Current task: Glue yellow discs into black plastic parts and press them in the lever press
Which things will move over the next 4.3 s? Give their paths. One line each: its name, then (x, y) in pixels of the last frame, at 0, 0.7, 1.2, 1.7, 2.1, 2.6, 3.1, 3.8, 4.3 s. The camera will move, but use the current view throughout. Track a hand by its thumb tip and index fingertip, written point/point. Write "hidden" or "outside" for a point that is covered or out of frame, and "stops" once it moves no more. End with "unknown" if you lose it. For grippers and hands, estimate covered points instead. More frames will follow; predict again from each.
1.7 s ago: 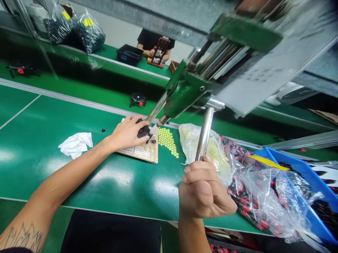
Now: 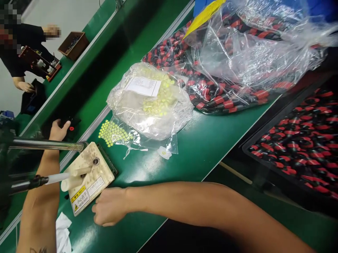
black plastic part with red knob: (70, 125) (52, 159) stops
black plastic part with red knob: hidden hidden (95, 226) (109, 233) (111, 237) (109, 246) (111, 239) stops
white glue bottle with blue label: (165, 153) (165, 153) (165, 153) (165, 153) (162, 167) (83, 190) (104, 171) (100, 180) (96, 188)
right hand: (101, 219)/(106, 218) (99, 221)/(106, 213) (93, 230)/(100, 225) (160, 173)/(173, 146) (152, 178)/(155, 165) (72, 203)/(81, 185) (93, 168)/(102, 175) (83, 182)/(97, 179) (81, 194)/(97, 190)

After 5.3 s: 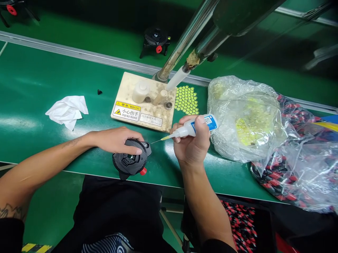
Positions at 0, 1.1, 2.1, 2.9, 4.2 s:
white glue bottle with blue label: (195, 127) (193, 148) (193, 144) (194, 150) (192, 152)
right hand: (199, 114)/(183, 124) (177, 142)/(172, 142) (177, 138)/(172, 136) (175, 146)/(178, 138) (171, 146)/(172, 145)

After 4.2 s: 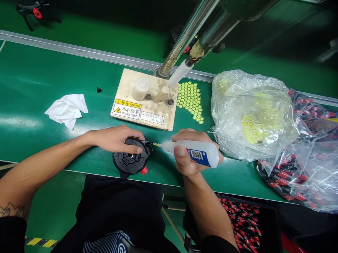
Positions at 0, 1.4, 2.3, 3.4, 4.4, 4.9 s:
white glue bottle with blue label: (194, 152) (201, 148) (231, 131) (222, 157) stops
right hand: (172, 145)/(173, 144) (182, 144)/(178, 141) (239, 125)/(210, 117) (180, 139)/(185, 126) (145, 145)/(140, 146) (141, 143)/(144, 142)

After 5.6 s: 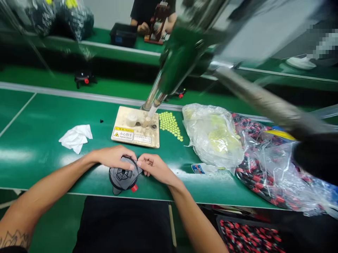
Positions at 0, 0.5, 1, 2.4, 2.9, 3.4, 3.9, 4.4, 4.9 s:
black plastic part with red knob: (125, 174) (124, 170) (123, 159) (136, 114) stops
metal press lever with black knob: (280, 116) (280, 116) (280, 116) (280, 116) (280, 116) (233, 109) (204, 118) (202, 121) (201, 119)
small yellow disc: hidden hidden (139, 152) hidden (150, 118) hidden hidden hidden hidden
left hand: (134, 169)/(135, 166) (121, 157)/(118, 150) (124, 157)/(118, 139) (140, 113)/(141, 104) (138, 111)/(143, 106) stops
right hand: (134, 163)/(139, 167) (137, 159)/(140, 162) (152, 147)/(144, 155) (142, 148)/(146, 159) unknown

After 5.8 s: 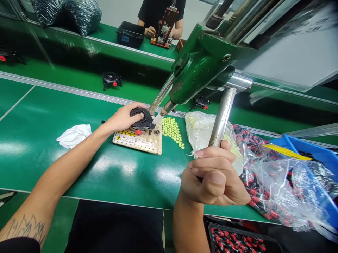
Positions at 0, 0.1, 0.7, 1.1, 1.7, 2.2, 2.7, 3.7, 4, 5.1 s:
metal press lever with black knob: (217, 137) (216, 137) (216, 136) (216, 136) (216, 136) (216, 136) (216, 137) (217, 136) (217, 137) (314, 144)
right hand: (215, 170)/(192, 176) (215, 170)/(192, 176) (217, 170)/(193, 178) (217, 171)/(194, 178) (218, 172)/(195, 178) (219, 173)/(194, 178) (223, 175)/(195, 180) stops

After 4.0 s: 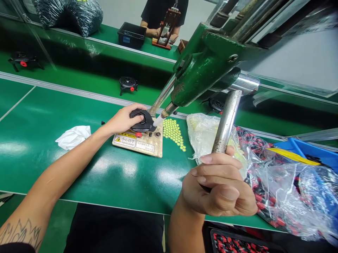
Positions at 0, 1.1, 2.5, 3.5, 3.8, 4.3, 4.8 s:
black plastic part with red knob: (142, 121) (141, 120) (137, 77) (133, 84) stops
black plastic part with red knob: (128, 84) (128, 84) (128, 84) hidden hidden (97, 169) (127, 169)
metal press lever with black knob: (221, 142) (320, 152) (132, 76) stops
left hand: (143, 117)/(147, 111) (143, 116)/(144, 109) (133, 79)/(128, 73) unknown

